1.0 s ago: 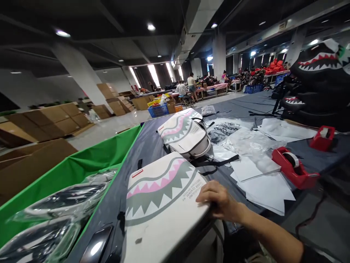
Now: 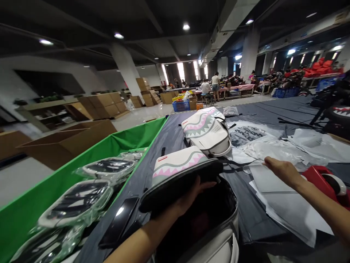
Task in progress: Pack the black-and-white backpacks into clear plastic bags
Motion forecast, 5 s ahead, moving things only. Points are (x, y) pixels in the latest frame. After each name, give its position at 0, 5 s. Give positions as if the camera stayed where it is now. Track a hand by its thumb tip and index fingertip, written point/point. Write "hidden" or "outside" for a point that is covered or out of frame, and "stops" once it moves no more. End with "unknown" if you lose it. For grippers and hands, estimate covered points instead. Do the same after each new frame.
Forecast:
left hand: (199, 176)/(216, 184) (138, 222)/(147, 221)
right hand: (263, 164)/(269, 168) (204, 194)/(204, 193)

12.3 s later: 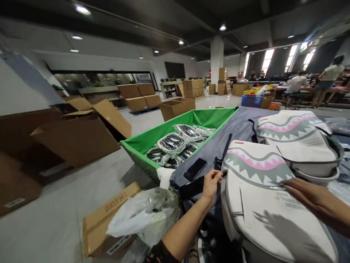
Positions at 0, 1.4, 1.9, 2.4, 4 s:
white shark-mouth backpack: hidden (261, 199) (261, 199) (272, 206) (268, 199)

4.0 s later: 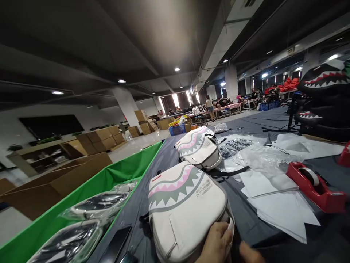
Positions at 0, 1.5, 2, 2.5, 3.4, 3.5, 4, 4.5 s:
white shark-mouth backpack: (186, 208) (179, 215) stops
white tissue wrapping sheet: (257, 183) (257, 183) (257, 183) (257, 183) (255, 181) (263, 199) outside outside
black smartphone: (129, 259) (129, 259) outside outside outside stops

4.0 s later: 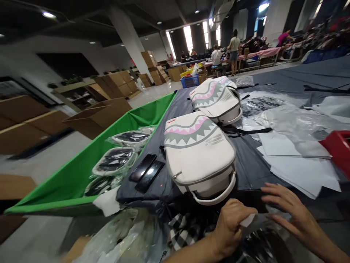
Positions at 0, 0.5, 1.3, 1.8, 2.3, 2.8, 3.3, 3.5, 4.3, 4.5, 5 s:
white shark-mouth backpack: (200, 153) (200, 153) (197, 153) (200, 152) (199, 156) (201, 156) (203, 154) (203, 153) (190, 143) (185, 145) (185, 145)
white tissue wrapping sheet: (260, 221) (220, 211) (219, 211) (236, 209) (232, 193) (226, 196) (228, 198) (225, 196) (202, 170) (198, 173) (202, 165)
left hand: (253, 225)/(262, 216) (191, 192)/(189, 198) (185, 197)/(186, 193) (212, 204)/(213, 199) (210, 204)/(214, 196) (205, 207)/(212, 202) (208, 206)/(213, 202) (214, 206)/(212, 200) (179, 183)/(169, 171) (176, 201)/(168, 182) (177, 182)/(172, 177)
right hand: (271, 216)/(265, 203) (234, 194)/(223, 191) (235, 192)/(221, 189) (241, 195)/(243, 192) (232, 169)/(242, 166) (235, 187)/(230, 186) (233, 187)/(239, 191) (233, 185)/(233, 190) (210, 180)/(212, 160) (201, 168)/(211, 165) (205, 156)/(206, 164)

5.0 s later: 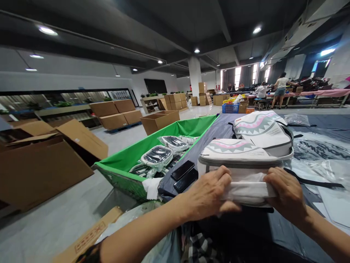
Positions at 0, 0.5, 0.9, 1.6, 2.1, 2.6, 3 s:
white shark-mouth backpack: (238, 164) (242, 173) (238, 176) (236, 177) stops
white tissue wrapping sheet: (247, 190) (257, 213) (250, 231) (250, 230) (251, 230) (253, 241) (269, 237)
left hand: (231, 194)/(229, 187) (238, 210)/(236, 212) (237, 233)/(235, 230) (238, 235)/(237, 236) (240, 239)/(235, 236) (238, 258)/(236, 253) (261, 251)/(250, 248)
right hand: (265, 180)/(264, 188) (273, 211)/(266, 215) (265, 230)/(259, 228) (268, 224)/(262, 229) (265, 219)/(266, 232) (276, 240)/(269, 244) (284, 239)/(281, 240)

